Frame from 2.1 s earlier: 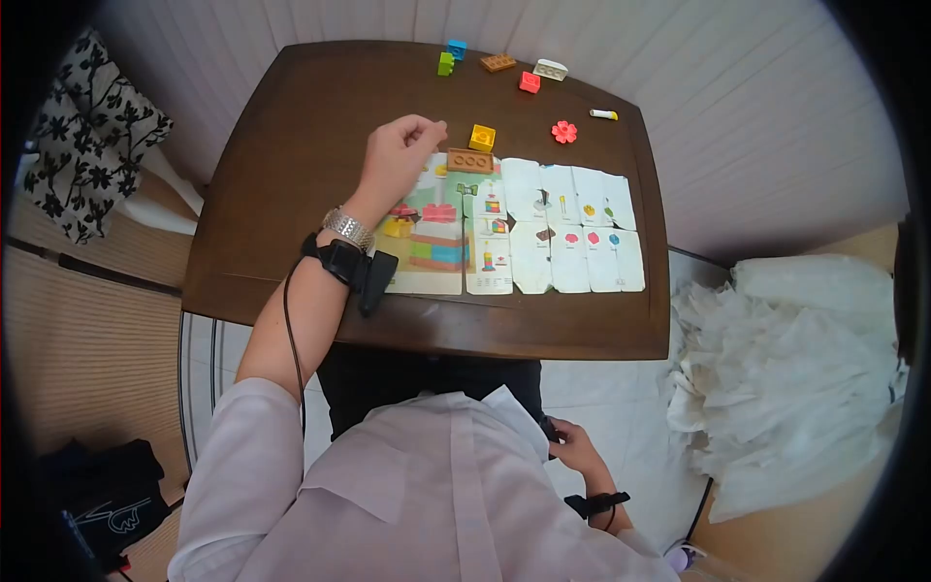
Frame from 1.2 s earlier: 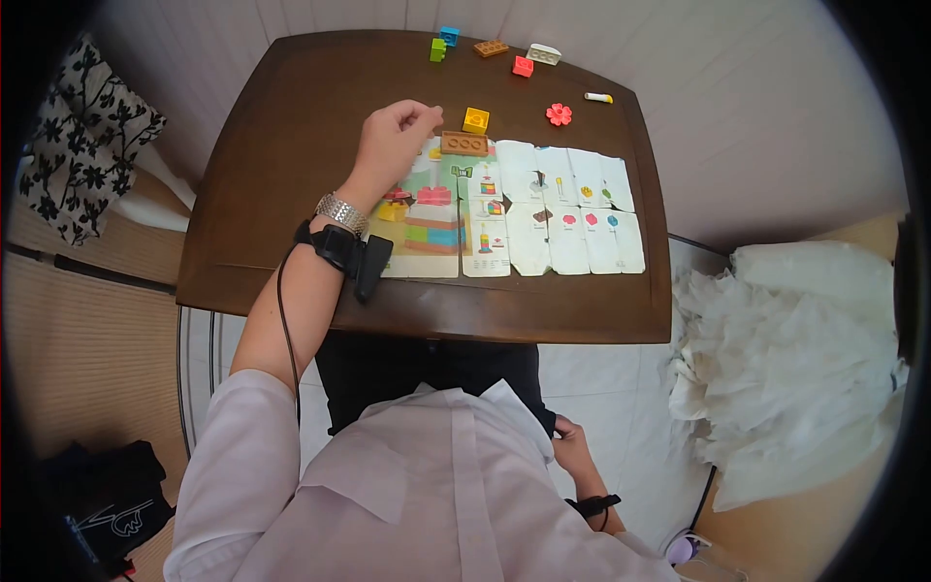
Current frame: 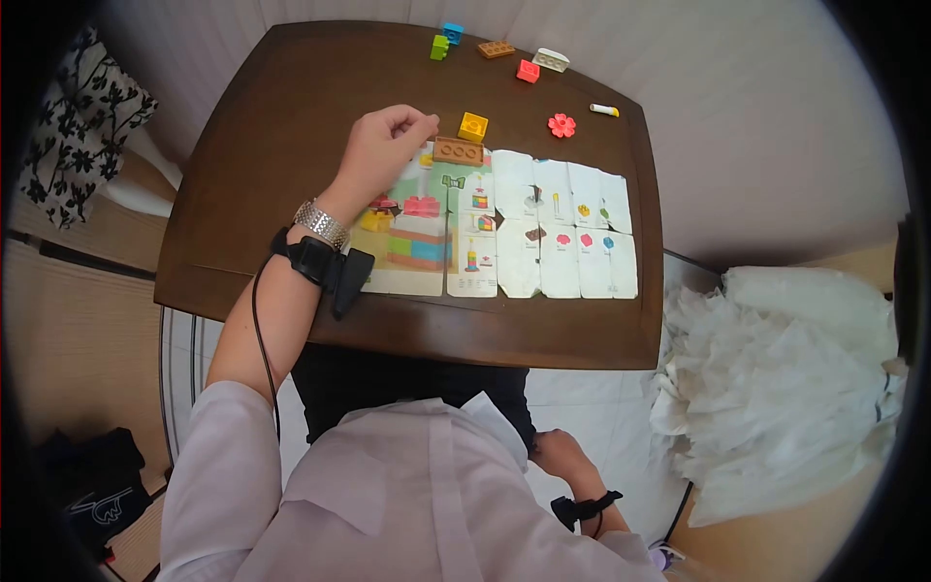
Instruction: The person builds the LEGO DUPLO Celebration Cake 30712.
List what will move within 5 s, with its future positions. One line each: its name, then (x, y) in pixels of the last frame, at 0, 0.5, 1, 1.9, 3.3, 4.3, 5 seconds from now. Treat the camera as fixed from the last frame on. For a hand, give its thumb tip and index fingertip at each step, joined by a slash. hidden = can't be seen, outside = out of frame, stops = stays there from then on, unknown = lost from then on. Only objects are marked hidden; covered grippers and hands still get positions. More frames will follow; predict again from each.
left hand: (433, 119)/(430, 131) (435, 125)/(429, 138) (446, 135)/(436, 142) (448, 139)/(439, 144) (460, 157)/(453, 156) (436, 136)/(430, 131) (455, 194)/(444, 168)
right hand: (529, 449)/(535, 446) (536, 266)/(530, 270) (518, 156)/(515, 162) (514, 166)/(513, 168) (513, 160)/(513, 165) (517, 161)/(514, 161) (513, 156)/(512, 157)

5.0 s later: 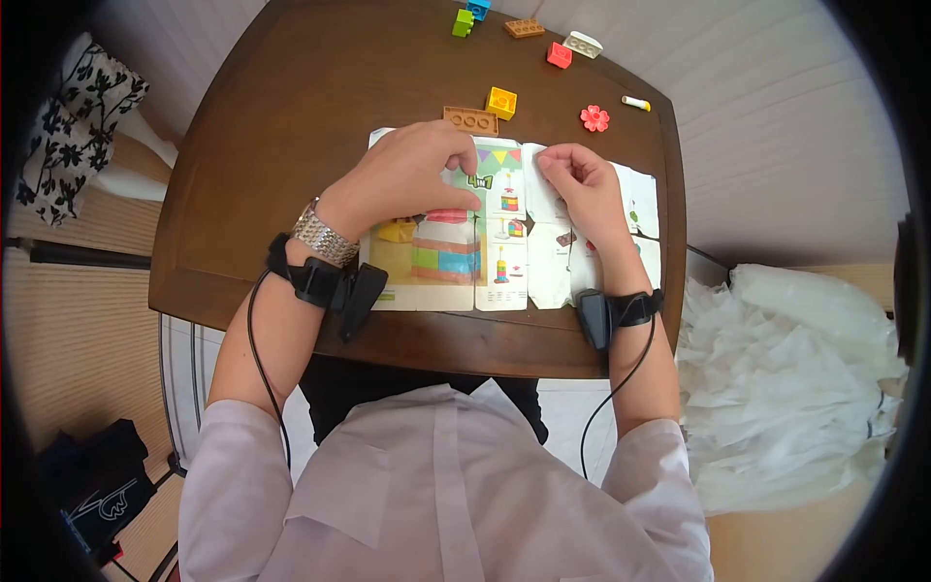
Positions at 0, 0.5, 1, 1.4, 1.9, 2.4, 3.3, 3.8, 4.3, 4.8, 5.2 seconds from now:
brown 2x4 Duplo plate: (524, 28) (524, 28) (524, 28) (524, 28) (497, 43) (546, 99) (474, 306) stops
left hand: (476, 201)/(463, 168) (476, 196)/(460, 169) (474, 191)/(454, 166) (466, 179)/(454, 165) (464, 175)/(453, 162) (462, 172)/(451, 163) (461, 165)/(453, 163) (453, 163)/(450, 159) stops
right hand: (541, 157)/(538, 157) (539, 172)/(538, 173) (538, 173)/(535, 175) (531, 76)/(532, 58) (500, 46)/(496, 29) (543, 113)/(555, 96) (509, 211)/(513, 176) (504, 141)/(502, 136) (510, 140)/(506, 135) (515, 136)/(510, 133) (515, 131)/(511, 130)

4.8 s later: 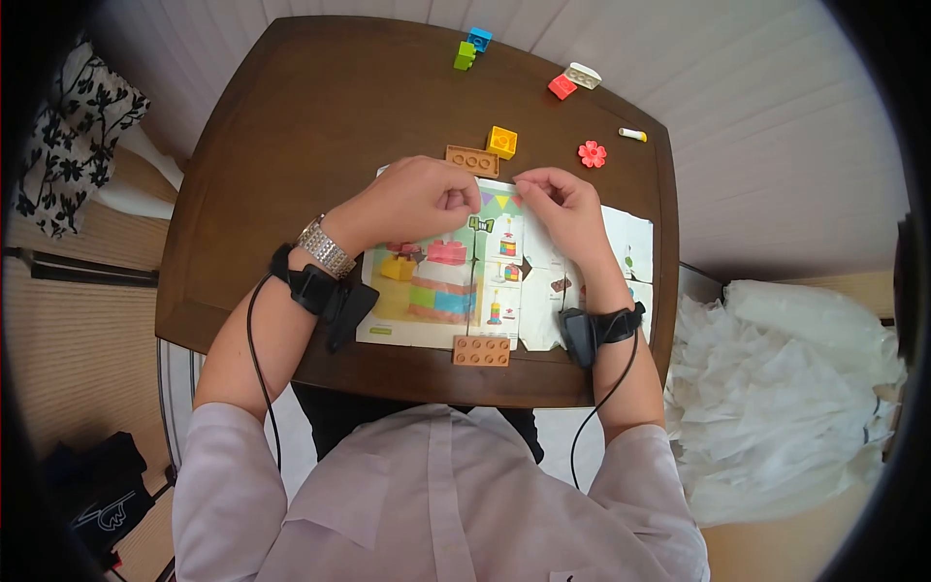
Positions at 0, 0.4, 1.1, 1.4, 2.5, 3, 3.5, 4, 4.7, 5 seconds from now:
blue Duplo brick: (479, 39) (479, 39) (479, 39) (479, 39) (498, 60) (520, 259) (478, 347) (472, 359) (478, 360) (479, 359)
coral red Duplo brick: (561, 87) (561, 87) (558, 88) (541, 92) hidden (539, 93) stops
left hand: (461, 208)/(468, 206) (461, 210)/(464, 208) (462, 208)/(464, 205) (461, 207)/(464, 204) (458, 206)/(462, 202) (464, 206)/(466, 200) (464, 209)/(469, 204) (468, 208)/(471, 202) (495, 223)/(496, 211) (478, 361)/(464, 318)
right hand: (521, 184)/(517, 180) (522, 179)/(518, 177) (548, 102)/(559, 73) (536, 107)/(544, 77) (495, 61)/(496, 45) (511, 280)/(514, 230) (477, 360)/(479, 339) (469, 371)/(475, 355) (483, 366)/(500, 339) (524, 343)/(541, 324)

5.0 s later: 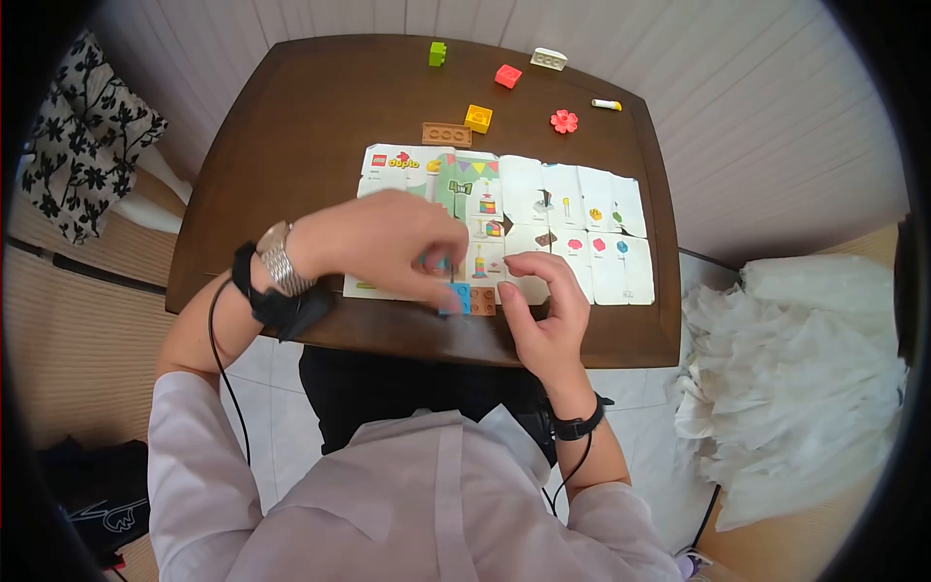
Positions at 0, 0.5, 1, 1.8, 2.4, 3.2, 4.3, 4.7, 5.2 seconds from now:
coral red Duplo brick: (508, 76) (508, 76) (508, 76) (530, 192) (558, 169) (496, 292) (483, 297) stops
lime green Duplo brick: (436, 54) (436, 54) (436, 54) (436, 54) (436, 54) (436, 54) (436, 54) (440, 54) (478, 215)
left hand: (453, 297)/(438, 260) (439, 309)/(441, 275) (437, 306)/(437, 272) (439, 310)/(443, 278) (449, 306)/(450, 279) (447, 306)/(447, 280) (444, 305)/(443, 272) (440, 303)/(449, 270) (442, 308)/(441, 277)
right hand: (502, 283)/(515, 259) (501, 261)/(502, 251) (512, 100)/(512, 72) (533, 205)/(527, 169) (591, 161)/(543, 137) (495, 312)/(494, 270) (443, 67)/(472, 36) (427, 57)/(440, 37) (480, 229)/(470, 190)

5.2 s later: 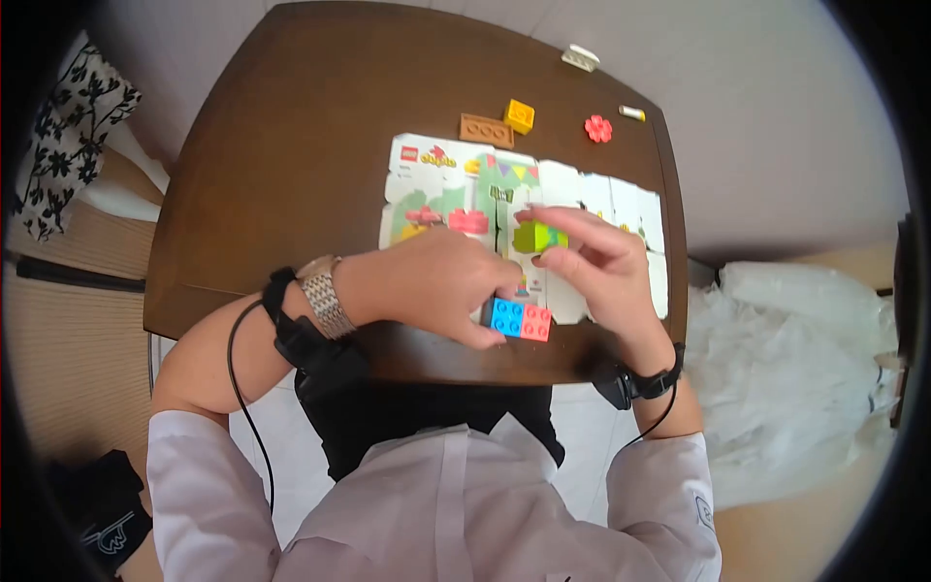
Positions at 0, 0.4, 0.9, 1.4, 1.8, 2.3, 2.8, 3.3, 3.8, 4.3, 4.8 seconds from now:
lime green Duplo brick: (538, 237) (518, 318) stops
yellow Duplo brick: (519, 116) (519, 116) (519, 116) (519, 116) (534, 115) (595, 222) (602, 295) (607, 277) (586, 294) (596, 307) (558, 306)
right hand: (544, 255)/(535, 210) (517, 336)/(514, 309) (513, 335)/(505, 312) (566, 212)/(559, 168) (539, 129)/(519, 94) (605, 217)/(581, 188) (590, 338)/(572, 247) (603, 299)/(588, 237) (576, 318)/(583, 267) (565, 315)/(583, 279) (535, 339)/(556, 283)

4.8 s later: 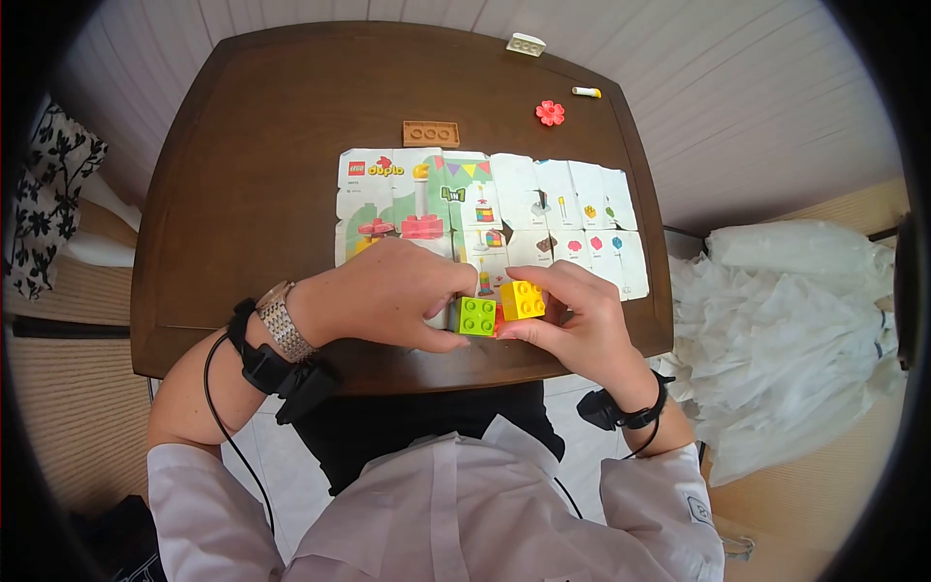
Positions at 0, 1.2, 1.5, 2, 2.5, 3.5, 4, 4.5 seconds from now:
coral red Duplo brick: (500, 320) hidden hidden hidden hidden hidden (512, 296) (512, 303)
yellow Duplo brick: (522, 300) (510, 323) (511, 321) (512, 321) (518, 299) (515, 300) (525, 313) (522, 324)
left hand: (449, 336)/(451, 302) (450, 335)/(455, 302) (451, 336)/(450, 303) (455, 337)/(452, 304) (465, 321)/(455, 288) (460, 325)/(463, 285) (470, 337)/(485, 298) (467, 346)/(481, 308)
right hand: (502, 337)/(516, 277) (512, 340)/(495, 293) (508, 344)/(502, 276) (477, 213)/(491, 212) (481, 205)/(493, 206) (438, 152)/(435, 116) stops

